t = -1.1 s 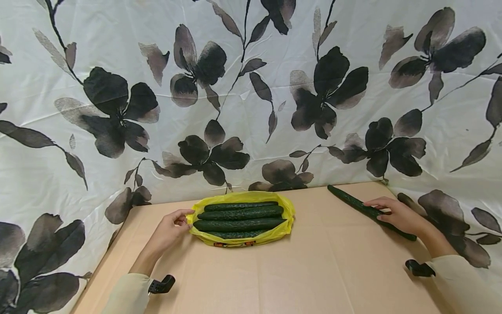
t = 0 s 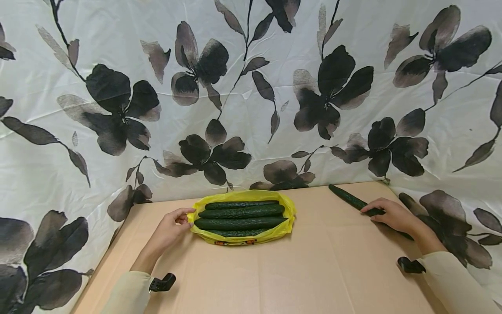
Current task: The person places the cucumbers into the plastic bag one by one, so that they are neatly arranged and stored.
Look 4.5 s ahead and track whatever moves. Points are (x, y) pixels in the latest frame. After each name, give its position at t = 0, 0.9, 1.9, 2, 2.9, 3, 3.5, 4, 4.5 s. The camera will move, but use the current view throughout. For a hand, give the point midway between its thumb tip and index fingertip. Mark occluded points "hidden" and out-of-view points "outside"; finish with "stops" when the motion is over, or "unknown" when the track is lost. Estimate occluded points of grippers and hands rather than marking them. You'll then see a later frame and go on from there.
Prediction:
dark green cucumber: (371, 211) (370, 210) (341, 203) (336, 202) (296, 191) (292, 190) (271, 187) (255, 186) (241, 189)
right hand: (367, 215) (365, 211) (337, 205) (333, 205) (299, 196) (294, 195) (274, 192) (258, 191) (243, 193)

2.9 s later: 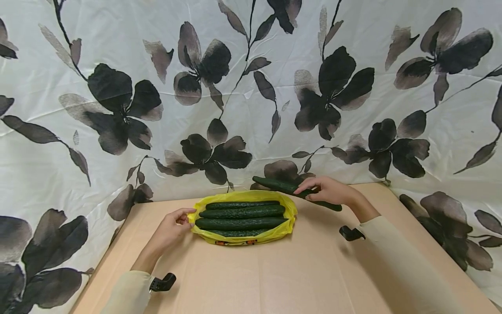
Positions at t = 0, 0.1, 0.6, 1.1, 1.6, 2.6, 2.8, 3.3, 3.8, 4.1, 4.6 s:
dark green cucumber: (297, 191) (293, 190) (272, 187) (256, 186) (242, 189) (234, 201) (238, 202) stops
right hand: (300, 196) (296, 195) (275, 193) (259, 191) (244, 193) (234, 204) (238, 205) (240, 202) stops

